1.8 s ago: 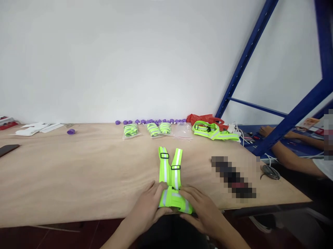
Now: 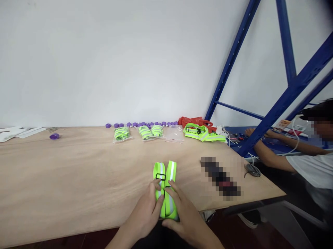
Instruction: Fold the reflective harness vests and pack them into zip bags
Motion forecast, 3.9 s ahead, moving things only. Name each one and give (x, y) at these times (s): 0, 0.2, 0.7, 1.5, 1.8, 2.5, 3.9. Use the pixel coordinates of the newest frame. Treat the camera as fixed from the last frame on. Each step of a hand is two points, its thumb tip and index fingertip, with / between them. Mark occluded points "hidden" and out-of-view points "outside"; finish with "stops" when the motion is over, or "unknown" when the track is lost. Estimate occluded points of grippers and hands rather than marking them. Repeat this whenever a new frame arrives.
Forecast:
neon reflective harness vest: (165, 190) (166, 196) (168, 188) (172, 184) (171, 186) (167, 184) (179, 181)
left hand: (162, 193)/(163, 186) (168, 223)/(165, 189) (168, 184)/(164, 181) (166, 176)/(168, 173) (165, 176)/(167, 177) (166, 177)/(164, 163) (173, 136)/(172, 134)
right hand: (163, 222)/(163, 188) (176, 222)/(164, 197) (173, 187)/(171, 181) (172, 178)/(174, 176) (172, 179)/(172, 176) (164, 193)/(161, 169) (179, 188)/(175, 169)

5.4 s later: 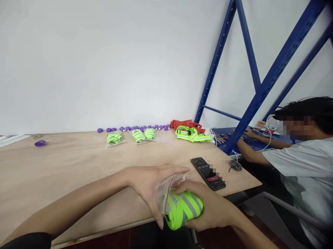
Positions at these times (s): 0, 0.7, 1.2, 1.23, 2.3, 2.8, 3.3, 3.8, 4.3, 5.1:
neon reflective harness vest: (184, 210) (191, 181) (175, 186) (175, 186) (176, 189) (177, 177) (176, 176) (167, 177) (159, 180) (149, 173)
clear zip bag: (169, 192) (154, 174) (152, 183) (152, 182) (152, 179) (158, 188) (156, 191) (160, 184) (158, 178) (148, 171)
left hand: (159, 227)/(190, 169) (163, 196)/(176, 162) (170, 207)/(176, 168) (170, 206)/(174, 169) (161, 192)/(174, 174) (176, 186)/(176, 173) (174, 190)/(181, 169) (173, 175)/(173, 163) (162, 165)/(154, 165) (137, 153)/(135, 159)
right hand: (186, 224)/(174, 195) (189, 191)/(185, 169) (175, 196)/(172, 177) (174, 195)/(172, 177) (173, 189)/(171, 176) (178, 175)/(178, 167) (178, 170)/(176, 163) (178, 170)/(176, 167) (171, 171)/(170, 172) (154, 149)/(156, 151)

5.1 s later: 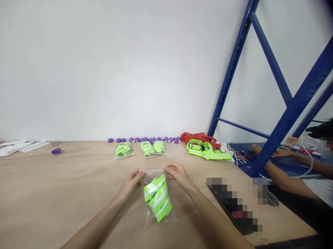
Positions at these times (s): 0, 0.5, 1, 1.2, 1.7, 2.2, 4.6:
neon reflective harness vest: (158, 198) (158, 201) (160, 208) (159, 210) (161, 208) (162, 211) (172, 146)
clear zip bag: (158, 197) (158, 200) (160, 206) (159, 208) (161, 205) (162, 208) (172, 146)
clear zip bag: (175, 151) (175, 151) (175, 151) (175, 151) (175, 151) (175, 151) (154, 177)
left hand: (146, 172)/(143, 177) (147, 173)/(144, 181) (151, 177)/(147, 185) (153, 179)/(148, 188) (152, 179)/(148, 186) (154, 182)/(149, 189) (153, 190)/(157, 183)
right hand: (164, 168)/(166, 169) (164, 170)/(164, 175) (161, 175)/(163, 180) (159, 177)/(161, 183) (161, 177)/(163, 183) (159, 181)/(162, 187) (205, 159)/(203, 151)

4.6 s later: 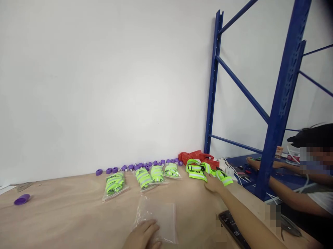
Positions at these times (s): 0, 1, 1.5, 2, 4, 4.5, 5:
neon reflective harness vest: (207, 173) (203, 164) (197, 153) (197, 161) (162, 157) (163, 178) (157, 172)
clear zip bag: (156, 220) outside stops
left hand: (157, 243)/(161, 230) (192, 222)/(174, 185) (170, 149)/(176, 146) (157, 132)/(132, 124) unknown

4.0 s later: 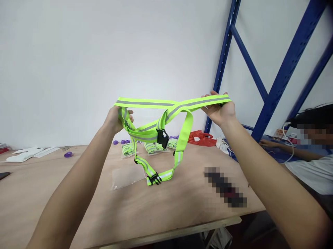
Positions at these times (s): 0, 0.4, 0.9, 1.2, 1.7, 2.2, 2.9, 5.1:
neon reflective harness vest: (164, 128) (163, 136) (159, 133) (150, 134) (160, 158) (162, 173) (161, 168) (162, 176)
right hand: (225, 91)/(214, 92) (210, 105)/(209, 112) (215, 122)/(212, 113) (210, 129)/(208, 124) (205, 142)/(202, 139) (189, 147)/(191, 142) (185, 182)/(178, 172) (234, 137)/(226, 135)

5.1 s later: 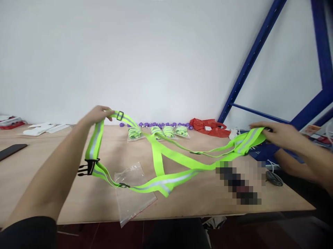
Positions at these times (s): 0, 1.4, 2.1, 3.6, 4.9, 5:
clear zip bag: (133, 192) (133, 192) (133, 192) (146, 122) (138, 146) (138, 146)
left hand: (119, 115)/(116, 119) (159, 199)/(163, 187) (144, 174)/(146, 167) (149, 131)/(145, 121) (107, 160)/(102, 158) (106, 160)/(102, 157)
right hand: (264, 130)/(251, 127) (222, 141)/(211, 138) (184, 182)/(178, 177) (188, 181)/(179, 175) (186, 178)/(179, 172) (186, 179)/(179, 172)

